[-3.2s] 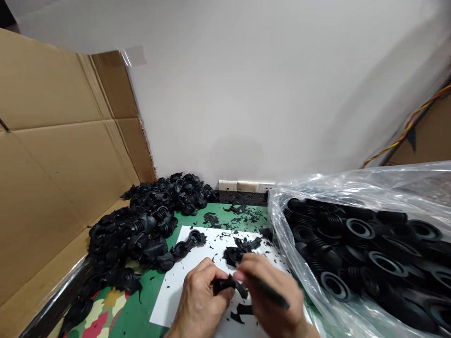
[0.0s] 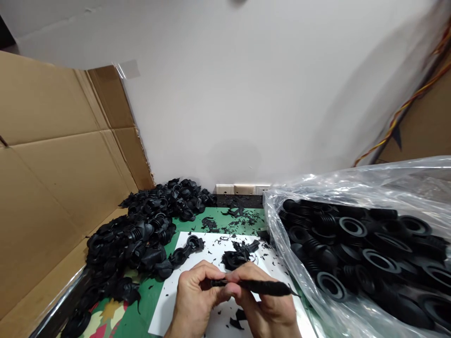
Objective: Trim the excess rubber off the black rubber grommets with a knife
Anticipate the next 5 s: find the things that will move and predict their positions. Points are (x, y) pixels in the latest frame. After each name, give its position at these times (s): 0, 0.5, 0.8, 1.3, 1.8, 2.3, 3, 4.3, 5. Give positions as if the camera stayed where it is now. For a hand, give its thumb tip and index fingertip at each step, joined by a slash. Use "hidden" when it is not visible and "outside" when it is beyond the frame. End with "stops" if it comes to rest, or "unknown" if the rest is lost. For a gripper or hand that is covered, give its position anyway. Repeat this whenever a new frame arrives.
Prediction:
black-handled trimming knife: (257, 286) (267, 248) (237, 271) (243, 267) (244, 263) (250, 259) (266, 263) (273, 252) (260, 269)
black ribbed rubber grommet: (218, 283) (219, 278) (213, 272) (220, 275) (218, 275) (217, 275) (215, 279) (218, 282) (218, 284)
left hand: (233, 290)/(227, 285) (228, 286)/(222, 273) (209, 255)/(212, 268) (225, 287)/(225, 267) (220, 276)/(218, 269) (219, 278)/(218, 274) (218, 279)/(219, 279) (221, 282)/(221, 283) (221, 284)/(222, 285)
right hand: (234, 279)/(230, 282) (251, 247)/(248, 259) (224, 275)/(223, 275) (223, 269)/(230, 284) (226, 265)/(233, 281) (235, 255)/(231, 265) (239, 265)/(240, 259) (253, 252)/(251, 253) (233, 273)/(231, 273)

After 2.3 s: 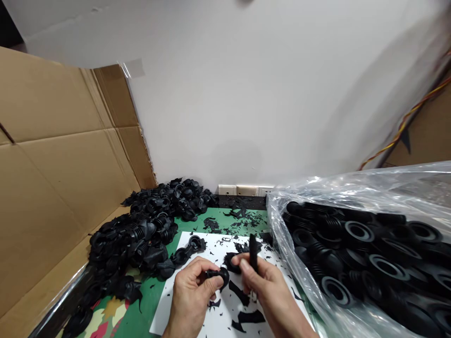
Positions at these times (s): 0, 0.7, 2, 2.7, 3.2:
black-handled trimming knife: (253, 261) (270, 266) (277, 255) (264, 271) (260, 270)
black ribbed rubber grommet: (219, 276) (218, 279) (220, 283) (220, 285) (219, 287)
left hand: (222, 278)/(221, 275) (220, 279)/(221, 280) (224, 283)/(224, 284) (224, 285)/(225, 286) (224, 287)/(226, 290)
right hand: (239, 257)/(234, 266) (242, 266)/(244, 261) (257, 254)/(255, 254) (236, 275)/(234, 274) (233, 275)/(233, 279)

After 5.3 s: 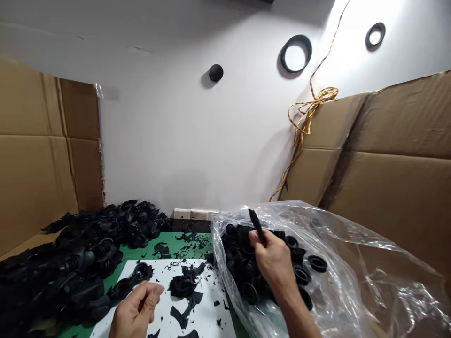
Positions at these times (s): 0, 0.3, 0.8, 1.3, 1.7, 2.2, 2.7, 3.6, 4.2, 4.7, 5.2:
black-handled trimming knife: (258, 228) (250, 236) (217, 249) (192, 283) (186, 287) (206, 272) (201, 284) (197, 280) (191, 288) (216, 262) (207, 286)
black ribbed rubber grommet: (181, 285) (181, 285) (182, 289) (177, 295) (170, 290) (168, 298) (168, 299) (163, 294) (171, 306) outside (156, 305)
left hand: (160, 287)/(161, 299) (164, 286)/(165, 292) (176, 297)/(182, 292) (180, 305)/(173, 312) (171, 283)/(166, 306) (171, 286)/(160, 312) (171, 291)/(164, 315) (154, 284)/(157, 298) (174, 316)/(184, 290) (170, 337)/(176, 330) (163, 280)/(157, 292)
right hand: (247, 233)/(246, 243) (249, 241)/(249, 244) (208, 255)/(204, 259) (184, 286)/(178, 293) (173, 293)/(178, 299) (193, 275)/(192, 274) (181, 290)/(182, 291) (184, 281)/(182, 282) (184, 289)/(183, 301) (203, 269)/(204, 278) (190, 283)/(187, 279)

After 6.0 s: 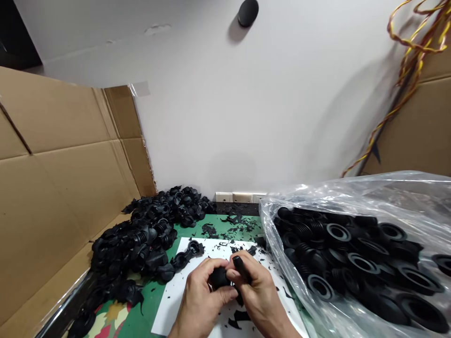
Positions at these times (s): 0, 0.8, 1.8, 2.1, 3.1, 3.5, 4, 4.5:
black-handled trimming knife: (242, 270) (255, 241) (260, 256) (264, 254) (247, 262) (246, 262) (260, 266) (259, 288)
black ribbed rubber grommet: (219, 278) (224, 292) (210, 270) (213, 270) (221, 273) (220, 276) (219, 280) (218, 283)
left hand: (234, 287)/(229, 266) (232, 305)/(235, 289) (208, 267)/(211, 251) (213, 267)/(214, 254) (225, 273)/(221, 266) (224, 277)/(225, 272) (222, 279)/(226, 283) (227, 280)/(226, 289)
right hand: (231, 267)/(232, 280) (250, 241)/(251, 250) (241, 249)/(239, 262) (244, 252)/(240, 259) (229, 267)/(233, 278) (227, 266)/(233, 282) (236, 271)/(234, 265) (227, 286)/(224, 290)

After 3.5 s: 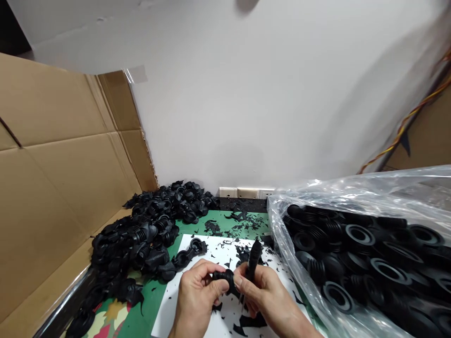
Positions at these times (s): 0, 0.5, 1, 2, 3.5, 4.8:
black-handled trimming knife: (252, 265) (268, 271) (267, 298) (245, 274) (252, 265) (269, 272)
black ribbed rubber grommet: (223, 280) (222, 283) (221, 286) (217, 271) (225, 275) (222, 282)
left hand: (227, 280)/(228, 275) (225, 282)/(230, 287) (231, 283)/(230, 292) (213, 255)/(215, 267) (228, 280)/(227, 269) (223, 283)/(228, 280)
right hand: (231, 269)/(237, 286) (241, 276)/(239, 269) (231, 294)/(228, 298) (230, 281)/(226, 275) (235, 264)/(243, 282) (240, 273)/(239, 274)

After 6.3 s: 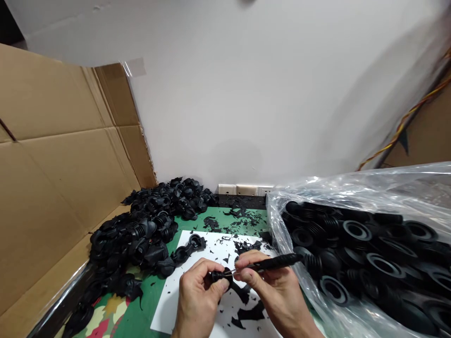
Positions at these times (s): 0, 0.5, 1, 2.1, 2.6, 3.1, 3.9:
black-handled trimming knife: (266, 264) (274, 274) (272, 258) (280, 247) (267, 263) (259, 270) (258, 249)
left hand: (224, 281)/(225, 277) (228, 288)/(230, 286) (226, 283)/(229, 278) (226, 286)/(227, 276) (224, 286)/(227, 276) (235, 283)/(232, 279) (228, 286)/(227, 271)
right hand: (239, 268)/(237, 269) (249, 265)/(245, 269) (249, 258)/(245, 263) (264, 244)/(255, 249) (245, 264)/(240, 264) (234, 273)/(232, 276) (243, 254)/(242, 262)

